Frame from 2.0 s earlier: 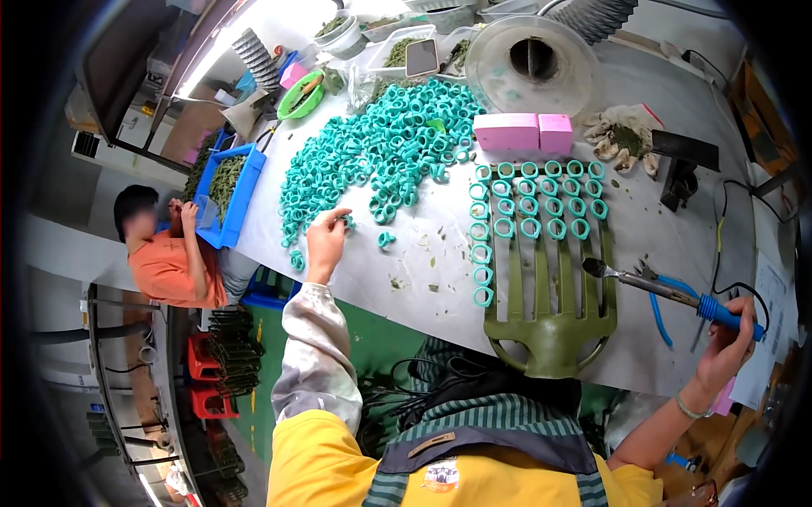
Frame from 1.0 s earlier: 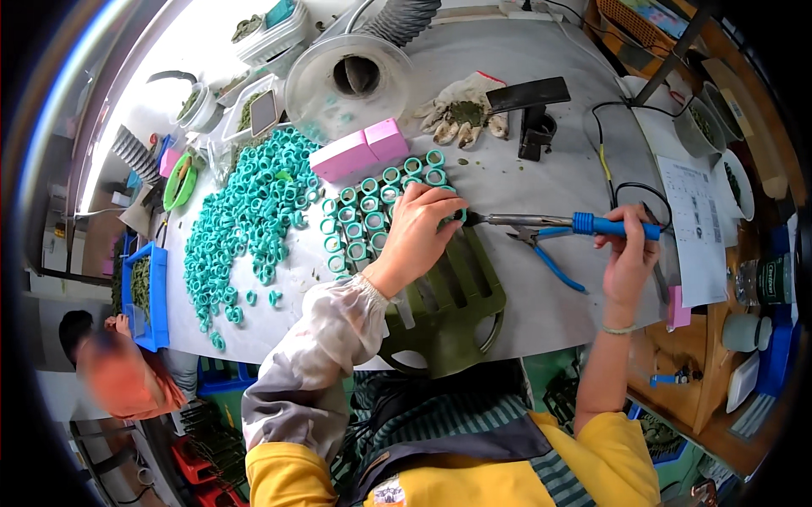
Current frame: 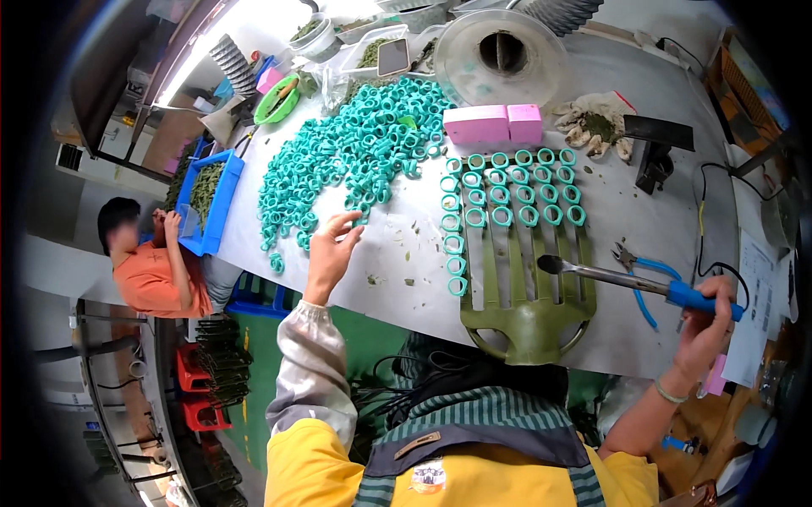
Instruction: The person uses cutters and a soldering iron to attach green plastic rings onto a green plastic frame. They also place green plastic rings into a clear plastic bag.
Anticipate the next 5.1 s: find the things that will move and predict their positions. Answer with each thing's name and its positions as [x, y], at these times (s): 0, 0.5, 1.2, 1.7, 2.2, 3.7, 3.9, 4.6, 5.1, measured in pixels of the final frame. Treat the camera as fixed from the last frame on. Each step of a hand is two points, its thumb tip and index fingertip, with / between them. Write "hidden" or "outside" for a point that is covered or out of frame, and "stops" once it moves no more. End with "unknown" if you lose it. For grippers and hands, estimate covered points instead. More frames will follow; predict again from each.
soldering iron with blue handle: [647, 285] [599, 270] [609, 284] [613, 286] [608, 283] [631, 289] [629, 277] stops
teal plastic ring: [357, 224] [478, 242] stops
teal plastic ring: hidden hidden hidden [365, 218] [455, 260] [485, 262] stops
teal plastic ring: hidden hidden hidden hidden hidden [403, 225] [484, 243] [361, 241] [361, 241]
left hand: [367, 231]/[367, 215] [475, 255]/[491, 234] [384, 201]/[380, 187] [362, 220]/[370, 207] [456, 272]/[470, 250] [408, 238]/[414, 215] [487, 257]/[500, 237] [381, 208]/[374, 206] [398, 208]/[391, 192]
right hand: [722, 292]/[706, 297] [673, 268]/[655, 276] [689, 275]/[675, 284] [696, 277]/[680, 287] [688, 277]/[673, 288] [712, 287]/[696, 295] [707, 279]/[690, 286] [706, 280]/[689, 286] [713, 285]/[695, 291]

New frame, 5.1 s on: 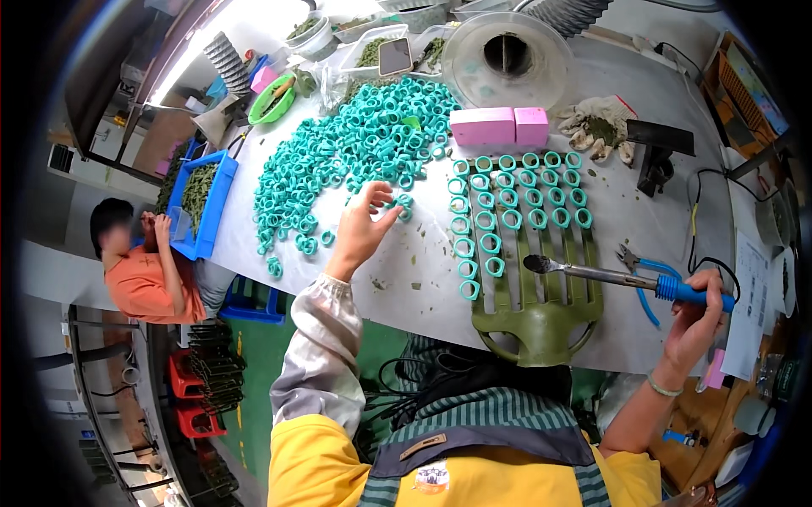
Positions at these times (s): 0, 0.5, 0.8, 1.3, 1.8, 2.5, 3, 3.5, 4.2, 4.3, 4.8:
soldering iron with blue handle: [634, 281] [624, 301] [609, 298] [628, 306] [641, 298] [623, 267] [634, 281] [640, 288] [636, 290] [639, 294] [642, 300]
teal plastic ring: [388, 204] [475, 284] [494, 290] stops
teal plastic ring: hidden hidden hidden hidden [388, 209] [508, 241] stops
teal plastic ring: hidden hidden hidden hidden hidden hidden hidden [438, 217] [519, 266] stops
teal plastic ring: hidden hidden hidden hidden hidden hidden hidden hidden [387, 219] [387, 219] [371, 221]
left hand: [400, 211]/[393, 194] [474, 297]/[487, 274] [493, 304]/[506, 284] [489, 286]/[501, 266] [391, 214]/[393, 199] [512, 252]/[526, 234] [485, 215]/[494, 201] [445, 230]/[452, 211] [517, 276]/[531, 257] [518, 265]/[531, 247] [377, 225]/[375, 215]
right hand: [714, 283]/[697, 289] [704, 293]/[687, 301] [683, 285]/[668, 294] [706, 289]/[690, 300] [722, 285]/[705, 298] [694, 268]/[679, 274] [707, 277]/[692, 284] [713, 283]/[698, 293] [707, 281]/[693, 291] [711, 283]/[696, 294] [718, 291]/[702, 301]

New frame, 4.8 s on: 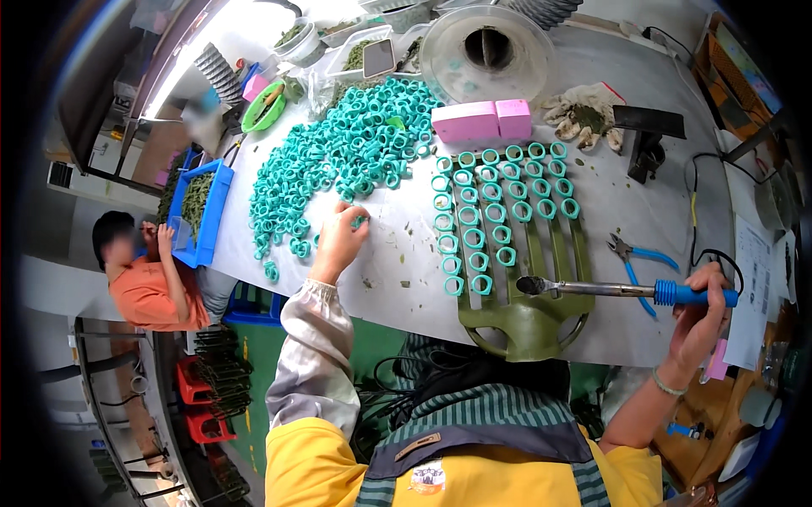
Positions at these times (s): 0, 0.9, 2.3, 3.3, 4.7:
soldering iron with blue handle: [633, 290] [634, 292] [650, 283] [633, 272] [646, 284]
teal plastic ring: [359, 223] [456, 274] [495, 279] stops
teal plastic ring: hidden hidden [361, 216] [511, 236] [520, 234]
left hand: [366, 227]/[364, 217] [459, 283]/[474, 262] [367, 218]/[362, 209] [505, 248]/[520, 228] [407, 200]/[410, 179]
right hand: [714, 278]/[698, 289] [715, 281]/[699, 291] [735, 287]/[718, 295] [706, 275]/[689, 279] [725, 287]/[707, 294]

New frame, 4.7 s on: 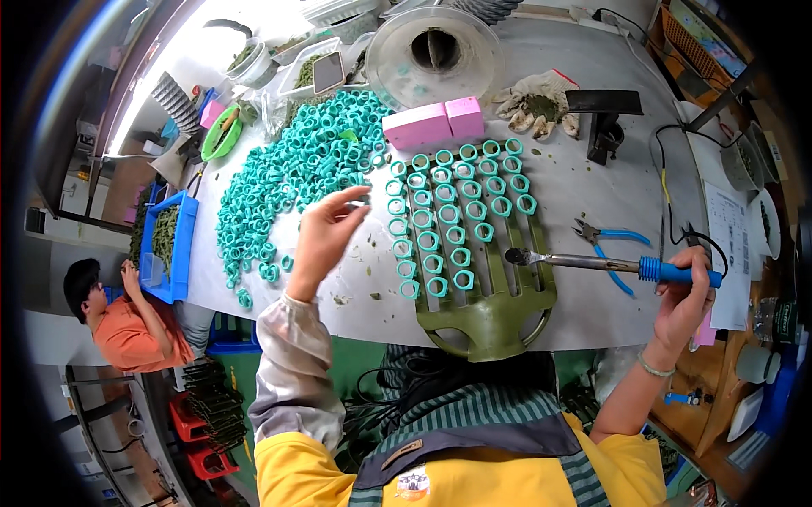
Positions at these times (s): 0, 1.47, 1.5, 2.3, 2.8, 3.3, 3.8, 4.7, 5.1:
soldering iron with blue handle: [618, 265] [624, 272] [623, 272] [636, 261] [634, 265] [627, 275] [625, 276] [610, 270] [592, 264]
teal plastic ring: [363, 199] [509, 227] stops
teal plastic ring: hidden [359, 200] [355, 201] [519, 230] [534, 231] stops
teal plastic ring: hidden hidden hidden hidden hidden hidden [330, 194] [469, 256] [484, 253]
left hand: [368, 211]/[369, 190] [365, 198]/[359, 202] [361, 197]/[358, 204] [518, 240]/[532, 220] [527, 241]/[539, 221] [311, 222]/[294, 208] [337, 194]/[331, 184] [468, 274]/[483, 252] [484, 266]/[497, 246]
right hand: [701, 257]/[683, 265] [703, 266]/[686, 273] [703, 266]/[686, 273] [707, 265]/[690, 272] [703, 267]/[688, 272] [707, 268]/[694, 279] [711, 266]/[695, 279] [687, 261]/[671, 270] [663, 254]/[647, 265]

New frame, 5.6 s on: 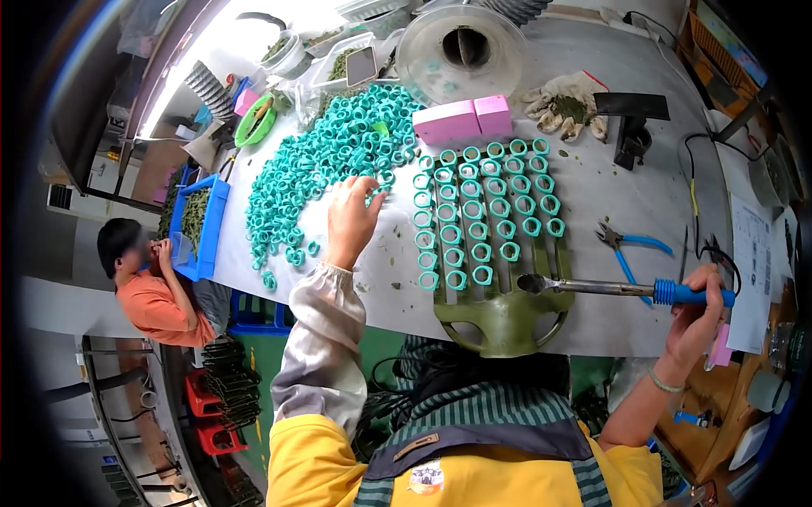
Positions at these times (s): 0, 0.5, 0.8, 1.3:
teal plastic ring: [373, 194] [364, 201] [497, 252] [534, 250]
left hand: [385, 197]/[380, 184] [368, 206]/[370, 190] [497, 262]/[514, 240] [531, 261]/[545, 243]

